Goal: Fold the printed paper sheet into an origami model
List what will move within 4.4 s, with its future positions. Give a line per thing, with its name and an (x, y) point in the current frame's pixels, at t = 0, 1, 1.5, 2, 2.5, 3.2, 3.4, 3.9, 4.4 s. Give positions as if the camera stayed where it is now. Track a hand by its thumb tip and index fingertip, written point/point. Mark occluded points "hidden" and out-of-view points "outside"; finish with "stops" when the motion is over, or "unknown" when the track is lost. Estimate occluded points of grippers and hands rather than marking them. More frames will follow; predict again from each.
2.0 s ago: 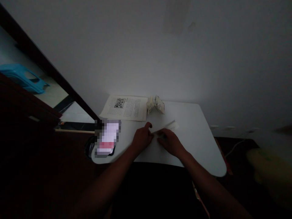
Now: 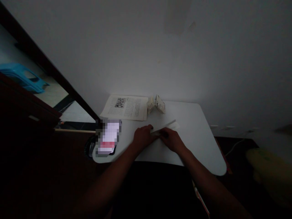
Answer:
left hand: (159, 136)/(152, 130) (153, 134)/(152, 129) (151, 133)/(151, 132) (150, 131)/(150, 131) (149, 129)/(149, 128) (143, 123)/(140, 122) (146, 122)/(143, 124) (145, 124)/(142, 125) (145, 130)/(144, 128)
right hand: (162, 137)/(159, 134) (164, 136)/(162, 132) (163, 136)/(162, 135) (178, 125)/(179, 119) (176, 125)/(177, 127) (174, 127)/(173, 128) (174, 126)/(173, 127) (173, 124)/(173, 127) (169, 125)/(169, 126)

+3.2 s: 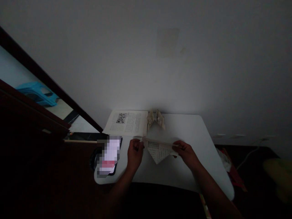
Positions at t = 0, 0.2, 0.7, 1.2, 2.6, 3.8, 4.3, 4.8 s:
folded printed paper sheet: (159, 150) (160, 150) (159, 147) (157, 146) (164, 147) (163, 146) stops
left hand: (142, 143)/(140, 141) (145, 142)/(142, 143) (144, 144)/(142, 144) (144, 150)/(144, 147) (168, 156)/(166, 157) (167, 156)/(167, 156) (166, 156)/(165, 159) (165, 156)/(166, 160)
right hand: (173, 147)/(173, 146) (174, 145)/(173, 146) (172, 143)/(173, 145) (169, 144)/(169, 145) (171, 150)/(172, 153) (171, 152)/(169, 147) (168, 152)/(169, 146) (171, 150)/(170, 146)

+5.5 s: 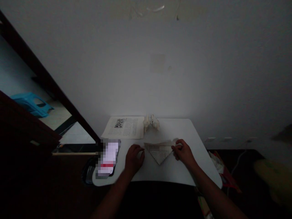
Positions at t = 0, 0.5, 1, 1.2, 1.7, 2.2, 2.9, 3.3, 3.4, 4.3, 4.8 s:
right hand: (172, 146)/(175, 145) (174, 146)/(175, 145) (175, 148)/(174, 147) (175, 151)/(173, 148) (173, 152)/(171, 150) (172, 152)/(171, 153) (172, 149)/(173, 154) (171, 149)/(172, 152) stops

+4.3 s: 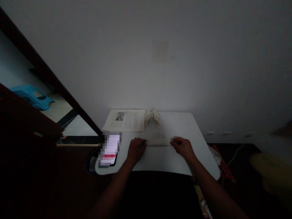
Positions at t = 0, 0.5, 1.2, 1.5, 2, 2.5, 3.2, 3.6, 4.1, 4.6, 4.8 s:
left hand: (145, 144)/(146, 142) (146, 144)/(147, 143) (146, 143)/(146, 143) (148, 146)/(146, 141) (165, 153)/(167, 147) (167, 154)/(168, 145) (168, 156)/(165, 141) stops
right hand: (171, 142)/(172, 142) (171, 143)/(170, 144) (170, 144)/(169, 144) (170, 144)/(169, 145) (170, 143)/(171, 145) (170, 144)/(169, 145) (169, 147)/(165, 145) (171, 149)/(166, 146) (173, 143)/(171, 143) (166, 138)/(166, 140) (168, 140)/(168, 142)

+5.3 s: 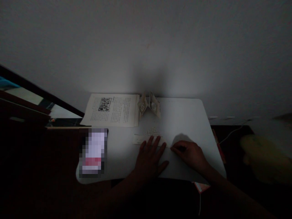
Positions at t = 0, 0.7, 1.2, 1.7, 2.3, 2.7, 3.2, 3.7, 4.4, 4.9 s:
folded printed paper sheet: (152, 136) (155, 135) (160, 140) (155, 143) (159, 145) (157, 153) stops
left hand: (167, 162)/(166, 145) (166, 160)/(158, 163) (165, 156)/(163, 150) (164, 146)/(162, 148) (163, 145)/(161, 145) (164, 142)/(163, 140) (164, 139)/(163, 141) (163, 137)/(163, 139) stops
right hand: (173, 148)/(172, 149) (162, 133)/(162, 129) (167, 141)/(170, 149) (168, 140)/(167, 141) (166, 141)/(166, 140) (167, 138)/(165, 138) (168, 136)/(167, 139) (165, 135)/(165, 136) (163, 138)/(164, 139) (164, 135)/(164, 134)

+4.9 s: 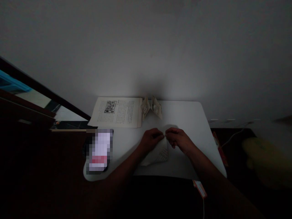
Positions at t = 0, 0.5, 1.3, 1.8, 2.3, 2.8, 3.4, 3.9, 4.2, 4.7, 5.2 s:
folded printed paper sheet: (158, 152) (159, 150) (161, 139) (163, 137) (161, 140) (160, 142) (163, 140) (162, 141) (160, 138) (158, 137) (157, 138)
left hand: (164, 136)/(164, 137) (162, 134)/(162, 135) (157, 133)/(159, 132) (158, 134)/(159, 132) (162, 136)/(161, 132) (160, 134)/(160, 130) (160, 148)/(160, 138) (160, 160)/(161, 146) (162, 161)/(163, 145) (160, 161)/(160, 146) (157, 159)/(159, 144)
right hand: (166, 135)/(166, 134) (165, 140)/(165, 135) (169, 134)/(169, 132) (170, 133)/(171, 131) (167, 134)/(168, 133) (167, 137)/(167, 135) (167, 133)/(164, 129) (173, 159)/(168, 147) (167, 159)/(165, 145) (165, 157)/(159, 145) (162, 154)/(158, 143)

